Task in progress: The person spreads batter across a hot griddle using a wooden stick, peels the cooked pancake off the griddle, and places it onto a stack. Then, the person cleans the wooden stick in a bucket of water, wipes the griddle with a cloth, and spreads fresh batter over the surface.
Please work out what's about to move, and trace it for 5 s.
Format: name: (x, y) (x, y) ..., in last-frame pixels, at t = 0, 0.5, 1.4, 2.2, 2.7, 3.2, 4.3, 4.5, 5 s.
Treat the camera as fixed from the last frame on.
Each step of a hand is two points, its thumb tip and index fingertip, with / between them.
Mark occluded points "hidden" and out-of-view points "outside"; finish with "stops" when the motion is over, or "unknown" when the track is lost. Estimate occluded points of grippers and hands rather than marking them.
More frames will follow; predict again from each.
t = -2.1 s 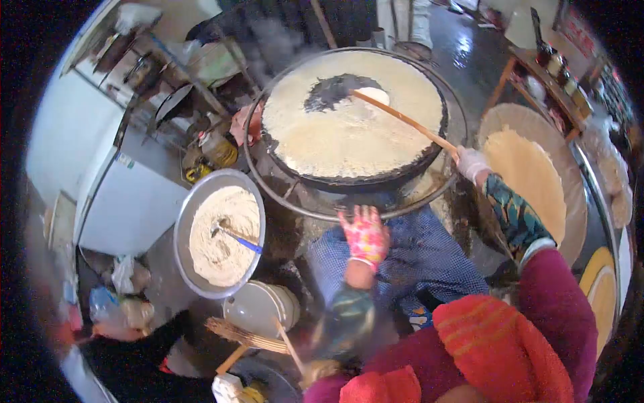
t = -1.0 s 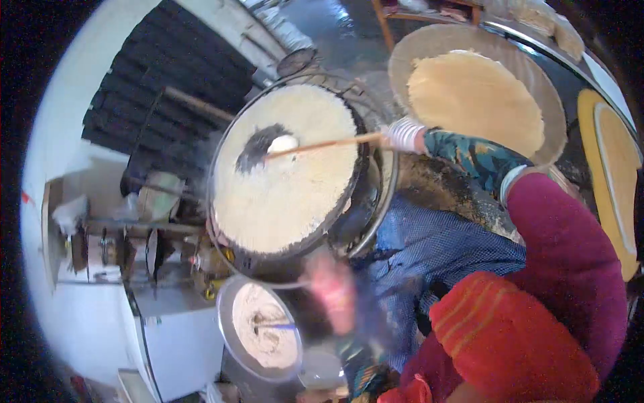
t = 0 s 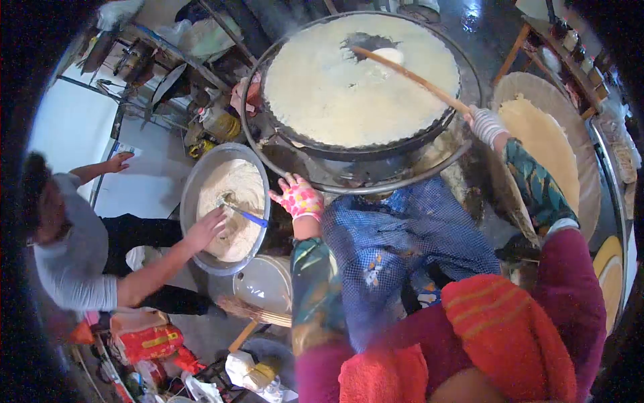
long wooden spreading stick: (415, 79) (434, 81) (449, 92) (447, 97) (457, 119) (446, 137) (402, 140) (409, 147) (409, 157)
metal ladle with blue handle: (243, 212) (243, 212) (243, 212) (243, 212) (243, 212) (243, 212) (243, 212) (243, 212) (249, 235)
round rotating griddle with metal ring handle: (360, 83) (368, 81) (377, 81) (374, 94) (367, 92) (372, 93) (370, 98) stops
left hand: (309, 190)/(295, 176) (395, 201)/(383, 183) (399, 200)/(391, 177) (306, 197)/(304, 192) (275, 167)/(274, 165) (325, 199)/(321, 198) (244, 251)/(228, 240) (240, 249)/(225, 242) (239, 264)/(227, 258)
right hand: (467, 114)/(472, 113) (481, 117)/(486, 115) (499, 132)/(503, 133) (496, 136)/(503, 142) (478, 177)/(469, 165) (463, 169)/(457, 161) (424, 175)/(414, 161) (425, 181)/(421, 166) (433, 204)/(423, 188)

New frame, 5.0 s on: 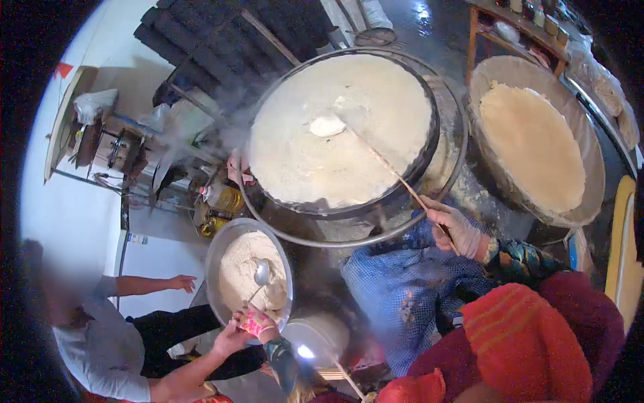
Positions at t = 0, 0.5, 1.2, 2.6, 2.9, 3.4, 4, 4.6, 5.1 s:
long wooden spreading stick: (395, 175) (396, 181) (420, 154) (318, 200) (398, 119) (403, 159) (331, 203) (402, 132) (326, 169)
metal ladle with blue handle: (256, 292) (267, 285) (381, 102) (269, 312) (271, 319) (250, 330) stops
left hand: (254, 324)/(241, 320) (240, 331)/(236, 328) (355, 161)/(337, 149) (281, 320)/(289, 319) (274, 310)/(258, 302) (377, 237)/(375, 242) (313, 257)/(303, 248) (320, 262)/(303, 248) (400, 241)/(389, 238)
right hand: (431, 214)/(418, 201) (430, 215)/(416, 201) (452, 208)/(438, 198) (366, 231)/(356, 217) (428, 157)/(423, 145) (439, 187)/(424, 177) (388, 232)/(377, 221) (428, 161)/(422, 152) (381, 193)/(378, 184)

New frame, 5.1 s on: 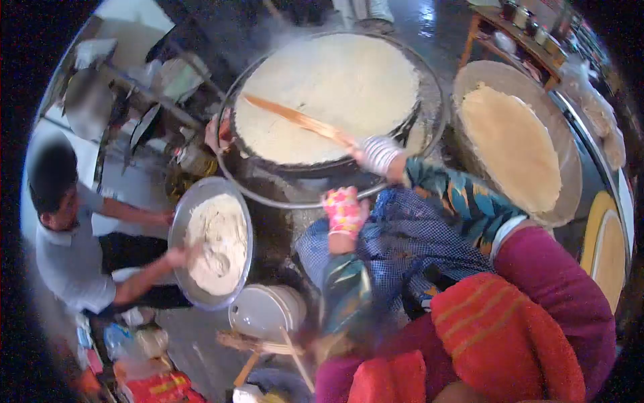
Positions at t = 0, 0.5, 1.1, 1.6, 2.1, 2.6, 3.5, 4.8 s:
long wooden spreading stick: (304, 121) (372, 135) (403, 85) (382, 121) (317, 322) (286, 337) hidden hidden
flat wooden scraping stick: (297, 361) (297, 361) (297, 361) (297, 361) (297, 361) (326, 321) (386, 226) (442, 162)
round rotating griddle with metal ring handle: (327, 101) (325, 100) (326, 112) stops
left hand: (367, 202)/(357, 198) (386, 195)/(380, 186) (273, 198)/(272, 197) (296, 203)/(295, 204) (387, 303)/(382, 294) (308, 349)/(295, 348) (439, 228)/(450, 196) (426, 138)/(425, 115)
right hand: (354, 149)/(352, 143) (422, 182)/(416, 172) (447, 114)/(439, 104) (437, 166)/(421, 144) (364, 322)/(355, 304) (306, 349)/(303, 338) (473, 268)/(466, 253) (482, 215)/(476, 207)

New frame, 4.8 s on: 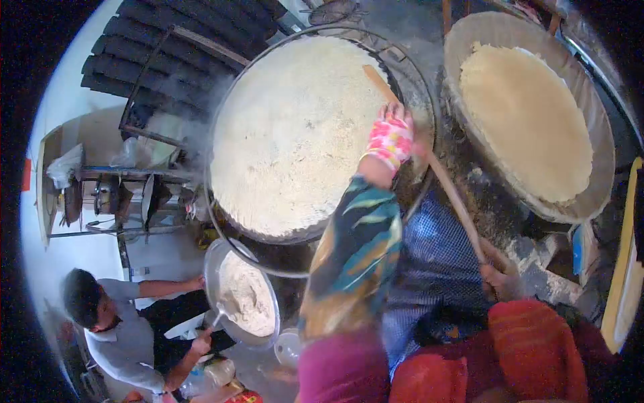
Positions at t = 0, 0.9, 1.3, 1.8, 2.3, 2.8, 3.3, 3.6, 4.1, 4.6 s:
flat wooden scraping stick: (438, 171) (351, 226) (380, 198) (315, 229) (299, 291) (435, 188) (323, 193) (292, 250) (362, 162) (285, 223)
left hand: (413, 141)/(403, 112) (340, 230)/(300, 193) (368, 185)/(342, 157) (287, 282)/(267, 269) (385, 254)/(368, 241) (435, 181)/(413, 127) (308, 184)/(287, 163) (270, 245)/(249, 231) (347, 148)/(325, 119) (265, 218)/(249, 205)
right hand: (490, 254)/(486, 232) (441, 291)/(431, 265) (462, 278)/(447, 258) (393, 288)/(382, 269) (372, 320)/(361, 308) (488, 291)/(486, 262) (388, 246)/(373, 229) (335, 279)/(320, 259) (422, 231)/(415, 206) (339, 259)/(325, 249)

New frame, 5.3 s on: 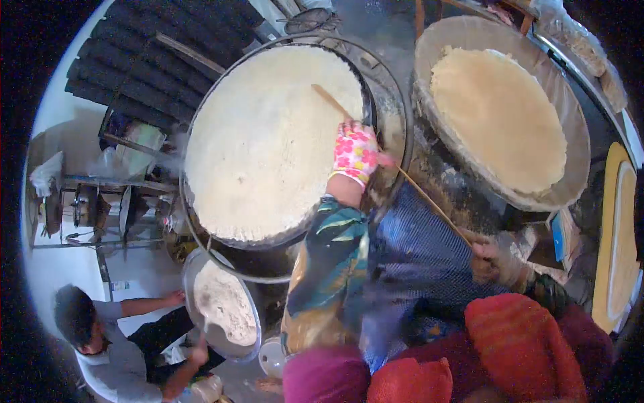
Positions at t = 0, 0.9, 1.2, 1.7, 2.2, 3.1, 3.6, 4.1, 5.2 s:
flat wooden scraping stick: (401, 171) (285, 248) (283, 267) (362, 229) (306, 217) (366, 219) (274, 306) (293, 245) (316, 200)
round rotating griddle with metal ring handle: (275, 144) (277, 146) (274, 161) (273, 185) (273, 185) (273, 185) (268, 175) stops
left hand: (390, 160)/(365, 131) (296, 283)/(282, 278) (325, 281)/(312, 279) (368, 241)/(332, 193) (299, 205)/(277, 189) (361, 206)/(339, 179) (270, 293)/(252, 284) (308, 293)/(294, 289) (304, 186)/(283, 170)
right hand: (478, 247)/(457, 233) (342, 271)/(336, 262) (327, 286)/(325, 286) (435, 311)/(427, 285) (374, 268)/(359, 252) (430, 291)/(419, 274) (359, 301)/(350, 287) (375, 289)/(366, 283) (386, 251)/(371, 238)

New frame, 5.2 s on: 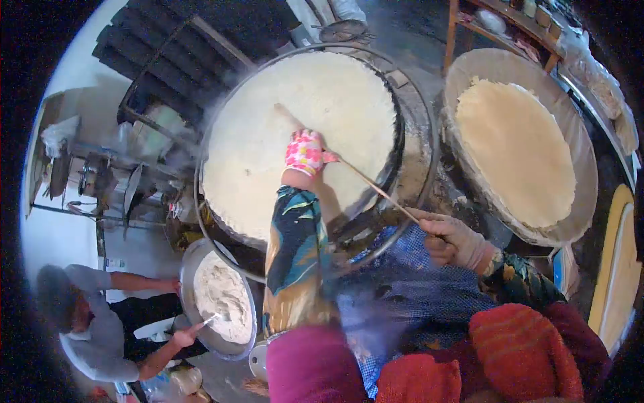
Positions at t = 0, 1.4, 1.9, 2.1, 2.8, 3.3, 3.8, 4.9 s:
flat wooden scraping stick: (352, 169) (289, 225) (428, 159) (418, 126) outside outside hidden hidden
round rotating griddle with metal ring handle: (300, 144) (300, 144) (271, 187) (275, 195) (264, 239) stops
left hand: (338, 159)/(318, 140) (268, 210)/(248, 192) (291, 289)/(277, 283) (342, 275)/(333, 275) outside outside outside outside
right hand: (425, 225)/(408, 213) (349, 266)/(337, 257) (475, 196)/(468, 178) (467, 199)/(462, 183) outside outside (352, 377)/(342, 370) (506, 330)/(516, 321)

